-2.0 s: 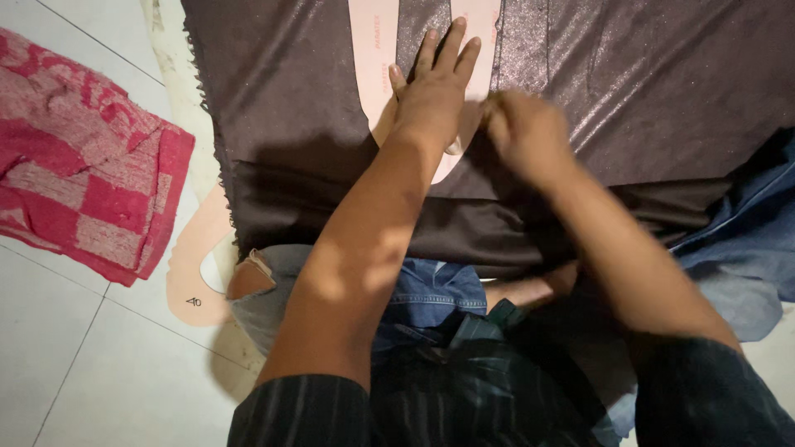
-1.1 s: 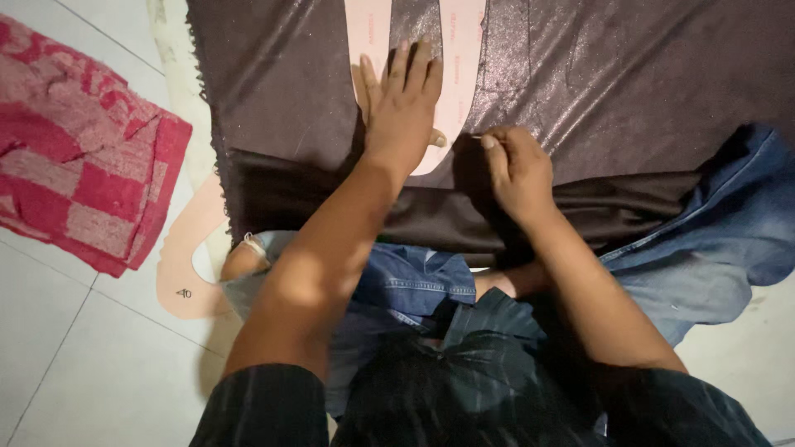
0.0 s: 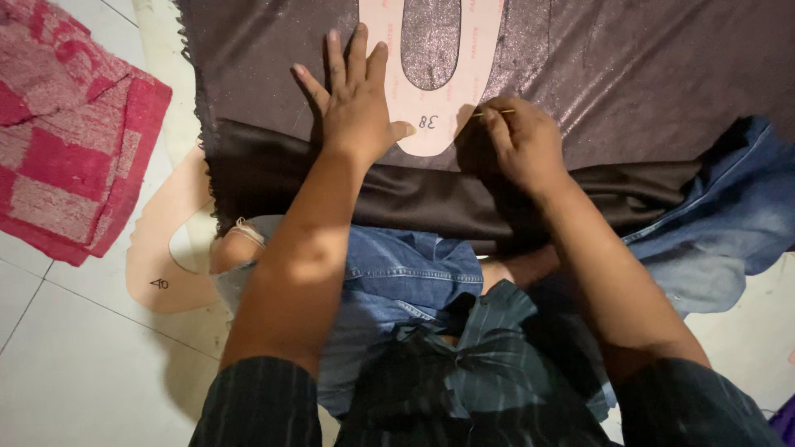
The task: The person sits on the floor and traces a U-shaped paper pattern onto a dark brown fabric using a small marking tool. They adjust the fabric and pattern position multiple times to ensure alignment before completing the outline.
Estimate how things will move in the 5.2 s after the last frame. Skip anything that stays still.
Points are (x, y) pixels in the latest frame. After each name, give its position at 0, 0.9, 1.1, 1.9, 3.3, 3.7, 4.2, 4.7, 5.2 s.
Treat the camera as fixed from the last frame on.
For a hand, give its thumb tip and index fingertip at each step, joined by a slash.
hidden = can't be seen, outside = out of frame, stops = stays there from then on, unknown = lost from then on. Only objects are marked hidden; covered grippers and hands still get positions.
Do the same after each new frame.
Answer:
U-shaped paper pattern marked 38: (431, 99) (433, 103) (433, 102) (435, 103) (437, 103) (437, 103) (436, 102) (404, 67) (401, 46)
small thin marking tool: (492, 113) (458, 156) (427, 163) (416, 147) (515, 83) (433, 146) (425, 155) (437, 100) (395, 80)
left hand: (410, 132)/(379, 44) (411, 115)/(387, 32) (409, 111)/(387, 37) (406, 90)/(388, 40) (407, 92)/(389, 42) (406, 89)/(391, 42) (402, 83)/(391, 41) (452, 173)/(450, 170) (455, 175)/(451, 169)
right hand: (485, 121)/(484, 115) (454, 163)/(451, 152) (430, 174)/(424, 161) (418, 157)/(409, 142) (509, 91)/(513, 88) (435, 157)/(433, 149) (429, 157)/(426, 148) (428, 103)/(413, 92) (398, 77)/(393, 69)

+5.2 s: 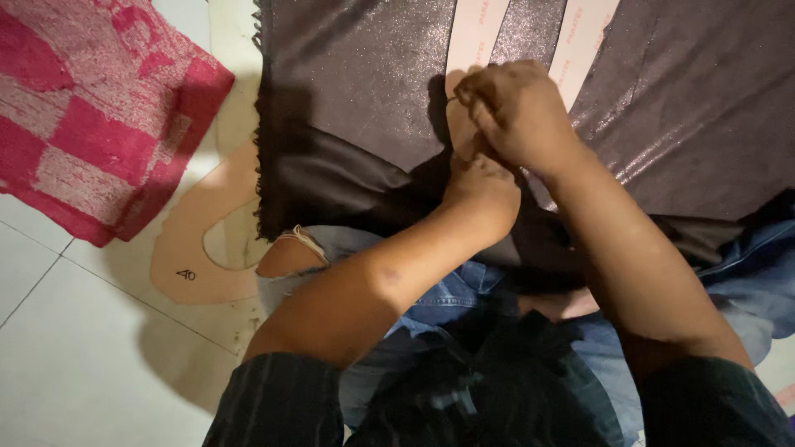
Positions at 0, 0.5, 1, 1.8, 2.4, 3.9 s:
U-shaped paper pattern marked 38: (470, 56) (533, 119) (574, 83) (570, 93) (544, 73) (534, 6)
small thin marking tool: (467, 99) (579, 64) (618, 134) (581, 175) (574, 170) (546, 92)
left hand: (500, 200)/(495, 192) (488, 111)/(466, 84) (540, 131)/(545, 113) (478, 46)/outside outside (402, 40)/(388, 4)
right hand: (471, 97)/(467, 87) (594, 42)/(582, 33) (604, 143)/(591, 128) (572, 180)/(575, 167) (556, 178)/(566, 154) (544, 92)/(550, 73)

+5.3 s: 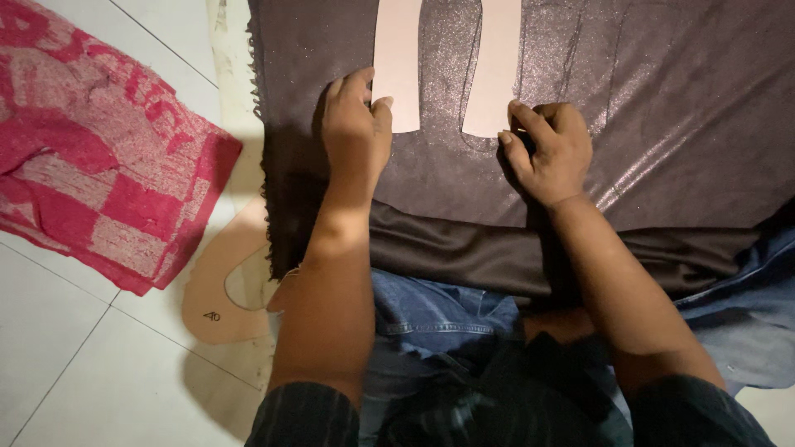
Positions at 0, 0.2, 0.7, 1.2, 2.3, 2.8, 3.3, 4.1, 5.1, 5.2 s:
right hand: (505, 134)/(515, 107) (504, 135)/(516, 107) (507, 135)/(515, 109) (534, 128)/(533, 114) (504, 135)/(516, 111) (504, 135)/(515, 112) (505, 134)/(515, 111) (507, 134)/(516, 112) (516, 133)/(517, 117) (516, 133)/(516, 117)

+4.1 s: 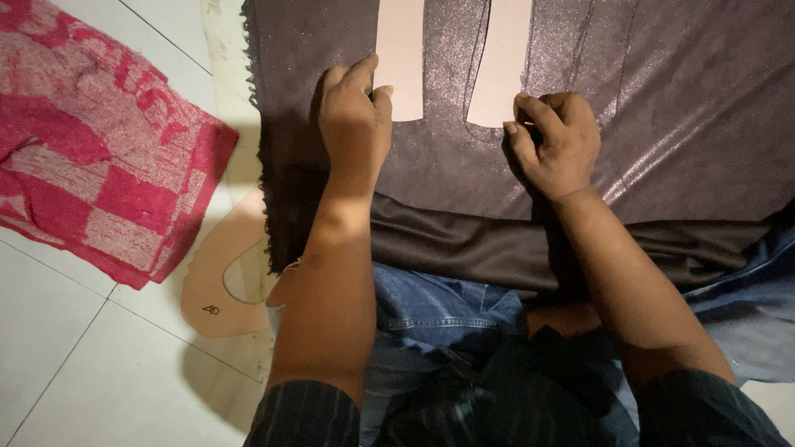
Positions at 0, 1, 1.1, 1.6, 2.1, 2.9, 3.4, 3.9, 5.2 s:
U-shaped paper pattern marked 38: (506, 45) (505, 48) (505, 49) (506, 49) (506, 51) (505, 51) (504, 53) (506, 42) outside
small thin marking tool: (524, 124) (525, 126) (525, 127) (523, 128) (524, 127) (524, 128) (524, 129) (525, 128) (518, 40)
left hand: (383, 89)/(372, 58) (383, 87)/(370, 56) (383, 86)/(370, 57) (383, 86)/(371, 58) (383, 85)/(372, 56) (383, 88)/(371, 60) (388, 89)/(369, 58) (489, 99)/(434, 40) (492, 96)/(433, 45)
right hand: (511, 124)/(522, 100) (521, 122)/(522, 106) (521, 122)/(522, 106) (516, 124)/(520, 105) (516, 123)/(522, 106) (515, 126)/(521, 111) (515, 125)/(520, 111) (515, 127)/(521, 105) (496, 50)/(494, 47)

